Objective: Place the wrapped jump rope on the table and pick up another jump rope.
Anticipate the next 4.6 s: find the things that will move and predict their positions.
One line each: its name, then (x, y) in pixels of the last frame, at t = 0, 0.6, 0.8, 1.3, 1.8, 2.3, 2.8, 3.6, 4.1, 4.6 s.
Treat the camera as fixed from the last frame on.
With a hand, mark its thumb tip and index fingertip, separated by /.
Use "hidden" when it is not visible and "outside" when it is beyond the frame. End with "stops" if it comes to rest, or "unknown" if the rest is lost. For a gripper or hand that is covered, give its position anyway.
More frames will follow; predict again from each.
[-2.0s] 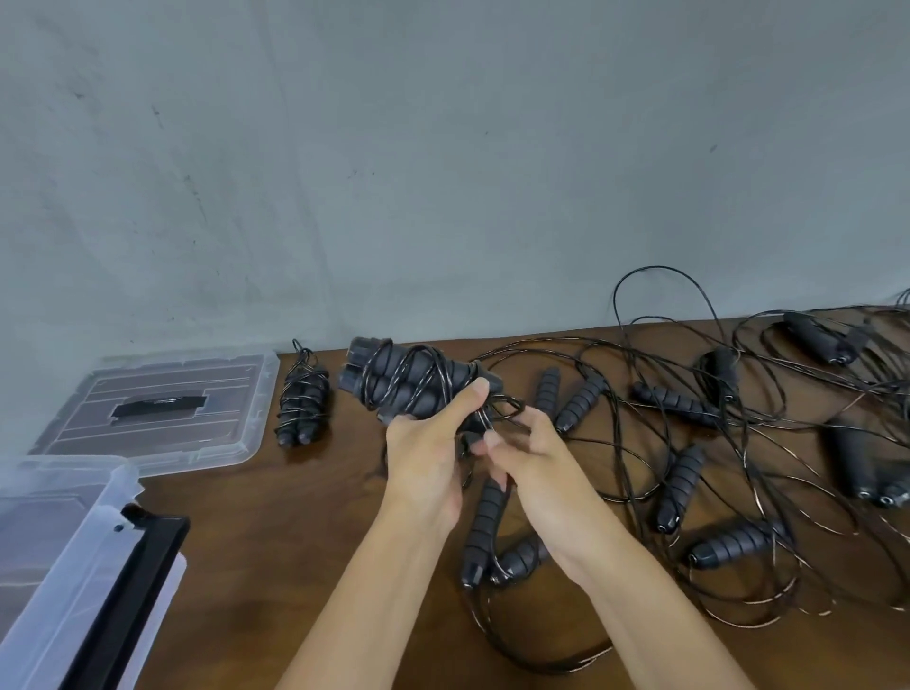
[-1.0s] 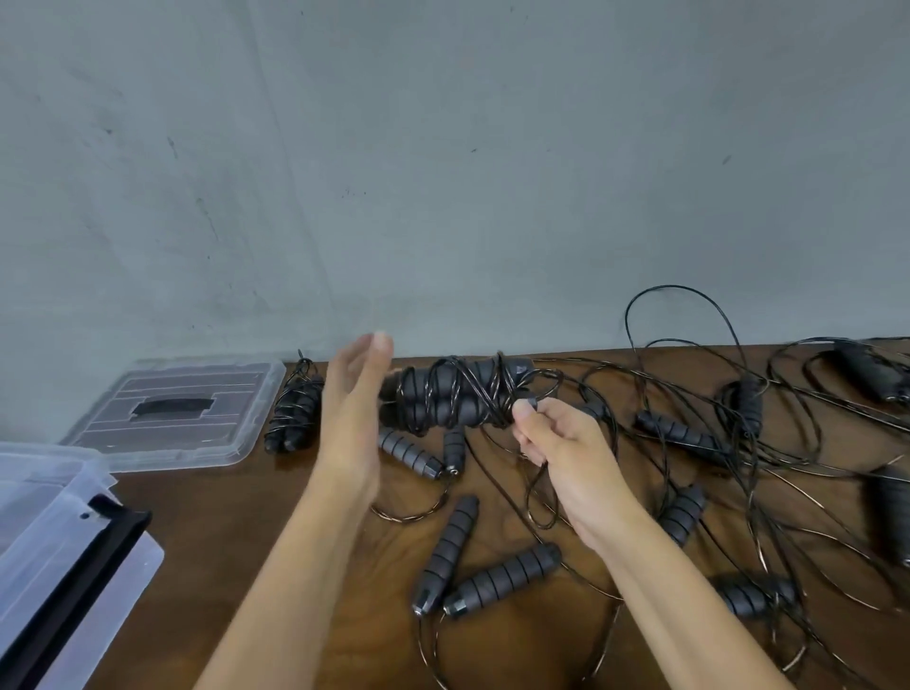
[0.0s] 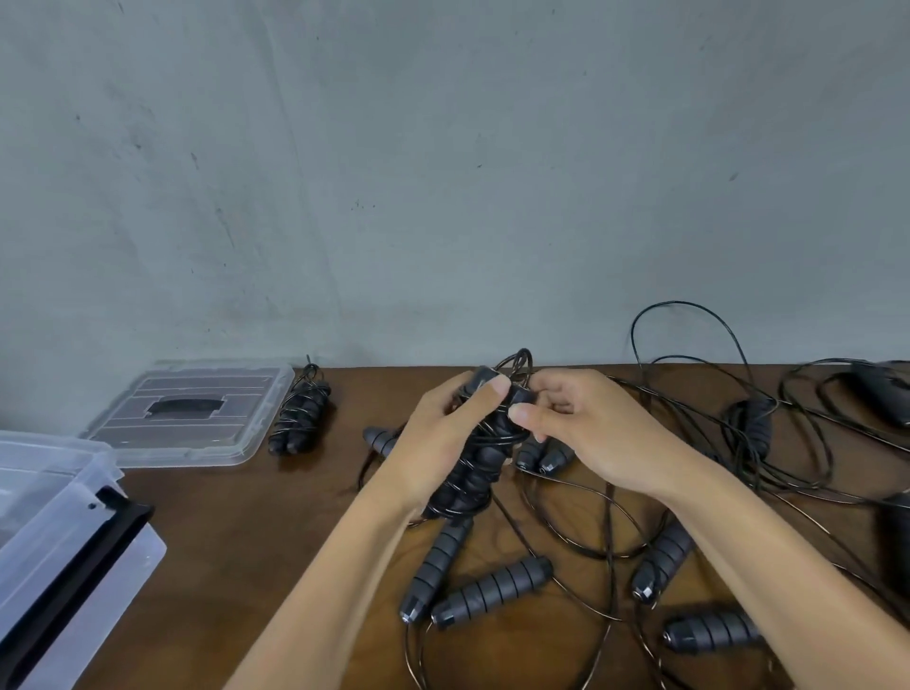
black jump rope with foam handles: (476, 448) (492, 449) (473, 444) (438, 443) (459, 480) (462, 488) (455, 478) (434, 509) (383, 523) (282, 544)
left hand: (508, 377)/(512, 401) (509, 383)/(516, 391) (488, 374)/(491, 380) (454, 367)/(453, 382) (473, 409)/(484, 420) (472, 415)/(484, 430) (482, 405)/(488, 417) (497, 455)/(486, 463) (457, 452)/(455, 466) (385, 498)/(374, 486)
right hand: (508, 406)/(503, 394) (517, 401)/(508, 402) (507, 393)/(518, 357) (558, 422)/(531, 440) (572, 391)/(548, 383) (558, 397)/(555, 380) (521, 413)/(511, 390) (477, 425)/(462, 414) (527, 388)/(527, 370) (437, 391)/(442, 375)

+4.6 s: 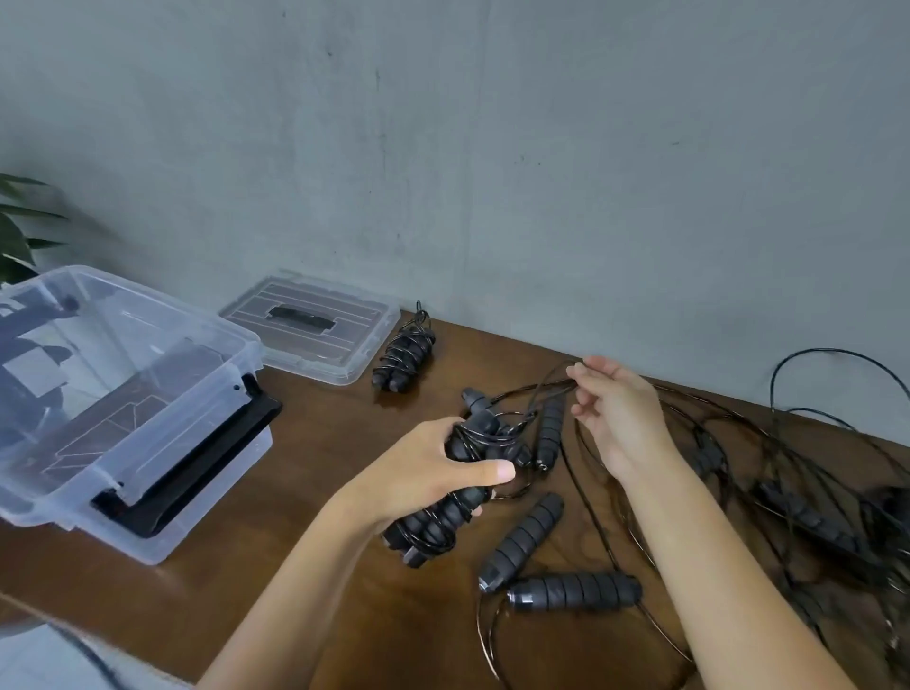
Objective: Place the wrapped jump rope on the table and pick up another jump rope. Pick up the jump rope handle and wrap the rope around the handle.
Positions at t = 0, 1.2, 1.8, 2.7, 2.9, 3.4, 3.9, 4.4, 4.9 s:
black jump rope with foam handles: (452, 491) (301, 453) (316, 457) stops
black jump rope with foam handles: (519, 427) (519, 427) (515, 424) (538, 310) (534, 293) (519, 282) (502, 275) (521, 306) (524, 302)
left hand: (515, 470)/(495, 453) (373, 421)/(354, 402) (500, 398)/(474, 432) (525, 295)/(535, 310) (516, 275)/(533, 288) (510, 263)/(538, 268) (496, 254)/(536, 250) (541, 328)/(563, 300) (524, 340)/(563, 356)
right hand: (571, 375)/(581, 361) (507, 421)/(490, 410) (564, 423)/(565, 417) (557, 332)/(571, 301) (553, 314)/(573, 281) (535, 310)/(542, 265) (521, 307)/(532, 254) (567, 262)/(563, 250) (534, 231)/(543, 226)

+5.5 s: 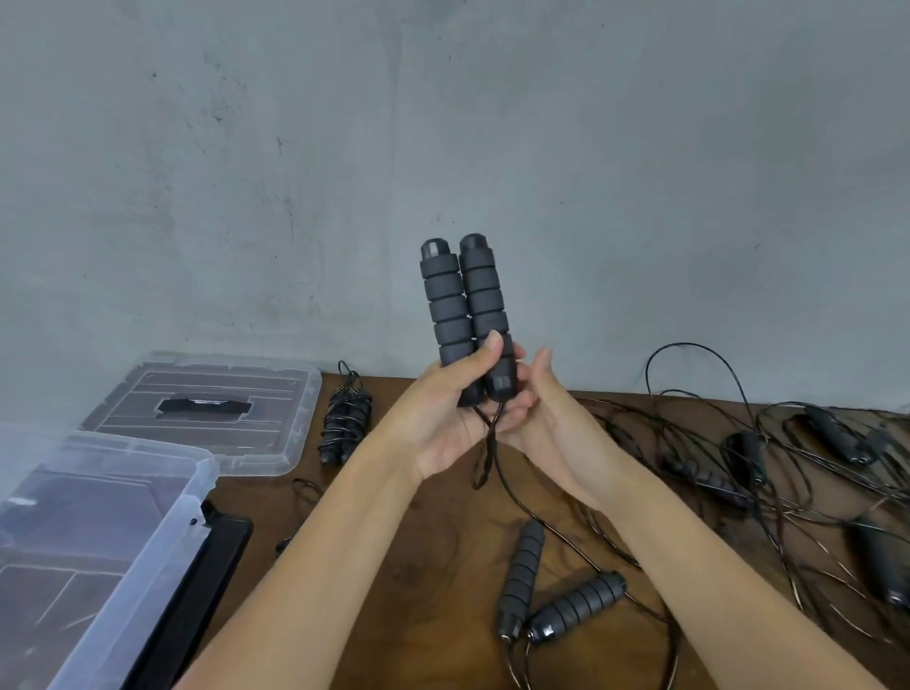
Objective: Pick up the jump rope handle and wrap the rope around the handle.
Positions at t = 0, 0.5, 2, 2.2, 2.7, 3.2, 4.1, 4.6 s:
black jump rope with foam handles: (468, 319) (421, 280) (722, 359) (740, 371) (766, 422) (727, 391) (654, 396) (646, 399)
left hand: (506, 342)/(526, 357) (459, 297)/(474, 317) (705, 335)/(713, 401) (772, 348)/(735, 418) (758, 473)/(754, 469) (774, 442)/(770, 447) (697, 425)/(665, 420) (681, 425)/(693, 429)
right hand: (531, 338)/(477, 342) (528, 403)/(539, 406) (701, 337)/(757, 274) (674, 339)/(691, 284) (693, 392)/(701, 345) (712, 385)/(782, 388) (683, 413)/(726, 444) (680, 440)/(711, 469)

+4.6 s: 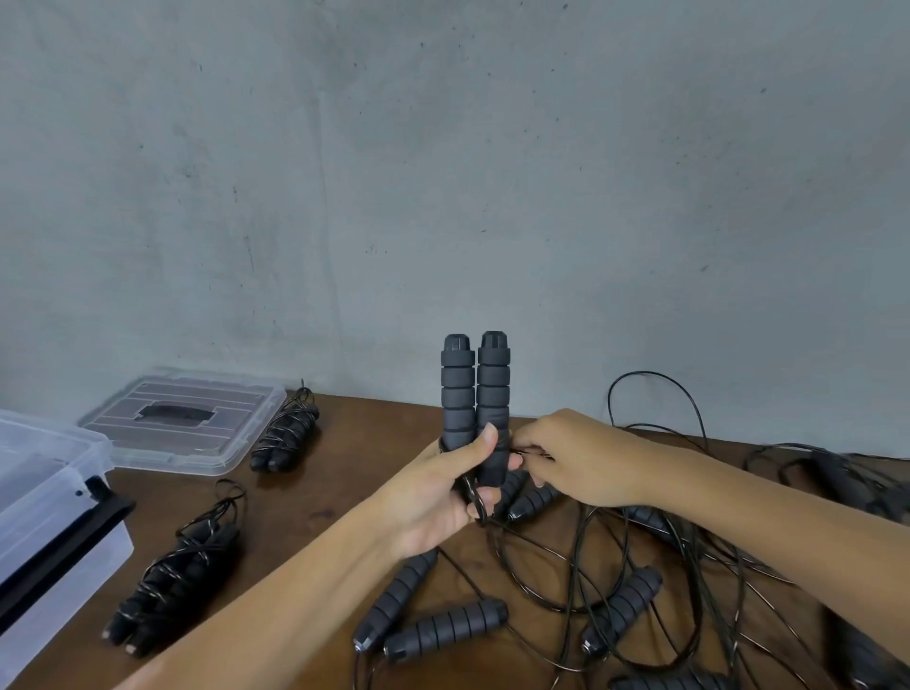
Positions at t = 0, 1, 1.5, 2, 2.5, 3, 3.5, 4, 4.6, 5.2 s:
black jump rope with foam handles: (475, 408) (399, 382) (445, 399) (491, 416) (511, 434) (507, 427) (544, 436) (538, 423) (440, 387) (454, 400)
left hand: (500, 435)/(520, 441) (393, 378)/(444, 413) (442, 389)/(466, 431) (464, 384)/(495, 460) (475, 383)/(505, 456) (451, 377)/(485, 423) (545, 447)/(525, 465) (538, 433)/(546, 444) (456, 384)/(461, 404) (467, 414)/(447, 430)
right hand: (520, 454)/(530, 483) (507, 404)/(486, 415) (466, 397)/(443, 408) (467, 355)/(466, 358) (442, 373)/(449, 369) (456, 362)/(463, 358) (487, 389)/(492, 388) (543, 406)/(544, 412) (533, 438)/(546, 473) (534, 395)/(524, 404)

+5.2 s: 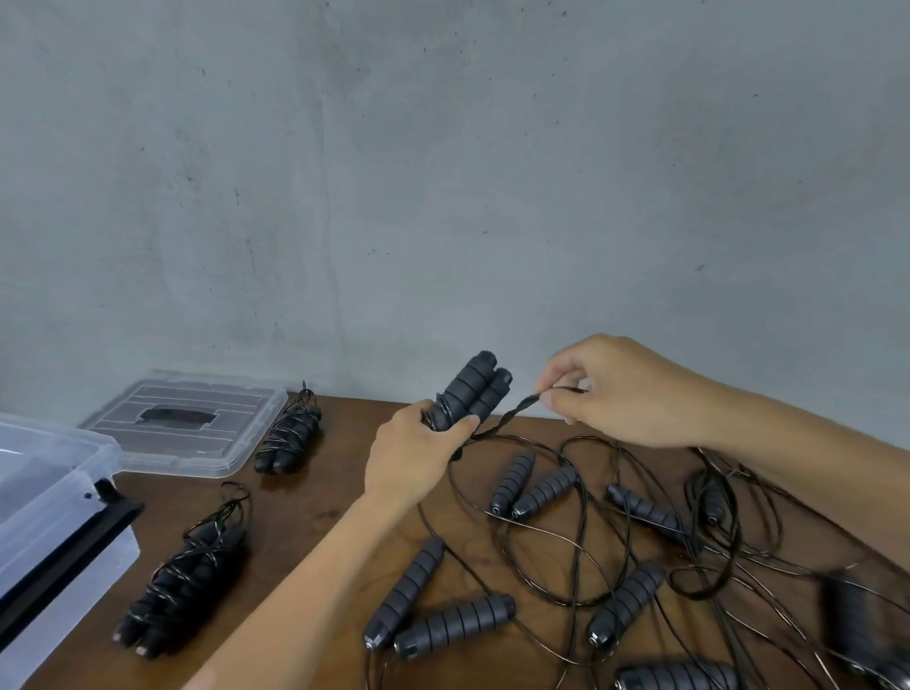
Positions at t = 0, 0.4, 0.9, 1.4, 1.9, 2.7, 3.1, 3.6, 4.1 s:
black jump rope with foam handles: (464, 398) (493, 396) (525, 409) (501, 386) (432, 366) (476, 379) (517, 387) (511, 379) (475, 367)
left hand: (475, 412)/(455, 428) (515, 417)/(471, 429) (538, 441)/(483, 433) (506, 408)/(503, 409) (445, 358)/(446, 373) (490, 396)/(454, 417) (526, 411)/(470, 408) (523, 412)/(501, 411) (486, 369)/(485, 379)
right hand: (544, 391)/(534, 400) (525, 334)/(508, 340) (532, 312)/(529, 318) (531, 388)/(552, 411) (530, 367)/(523, 386) (537, 331)/(510, 336) (548, 299)/(533, 295) (552, 346)/(531, 351) (559, 326)/(555, 348)

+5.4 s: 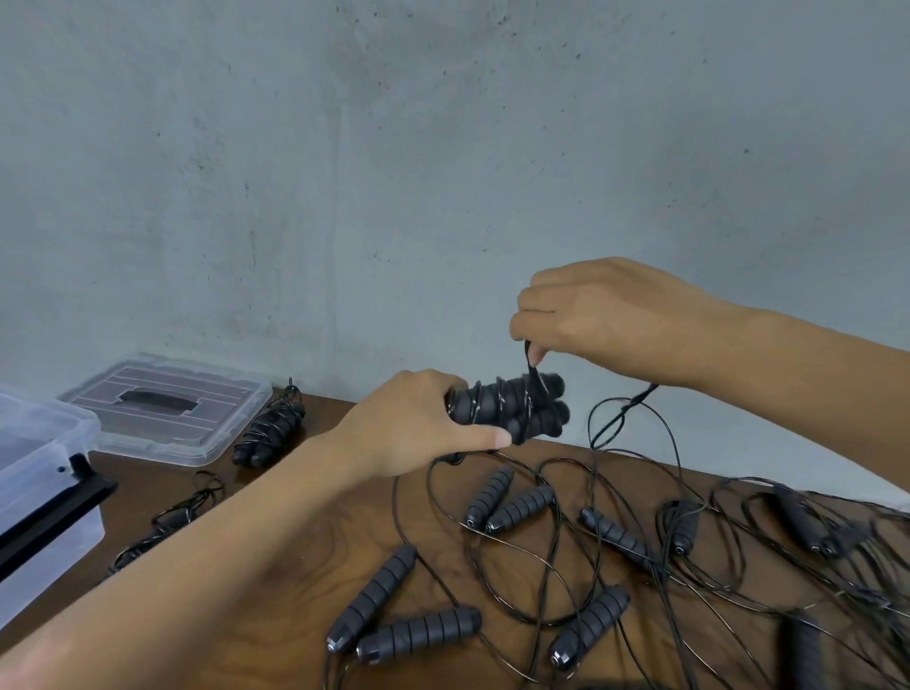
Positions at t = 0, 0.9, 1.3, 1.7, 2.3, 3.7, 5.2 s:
black jump rope with foam handles: (498, 407) (512, 433) (515, 427) (466, 347) (427, 345) (443, 383) (299, 377)
left hand: (510, 435)/(464, 430) (503, 472)/(446, 396) (508, 471)/(480, 360) (485, 392)/(456, 368) (442, 356)/(442, 360) (478, 404)/(484, 399) (335, 386)/(325, 428)
right hand: (567, 336)/(544, 343) (464, 363)/(451, 358) (478, 387)/(474, 391) (499, 413)/(497, 441) (480, 418)/(461, 446) (524, 432)/(507, 456) (323, 415)/(299, 456)

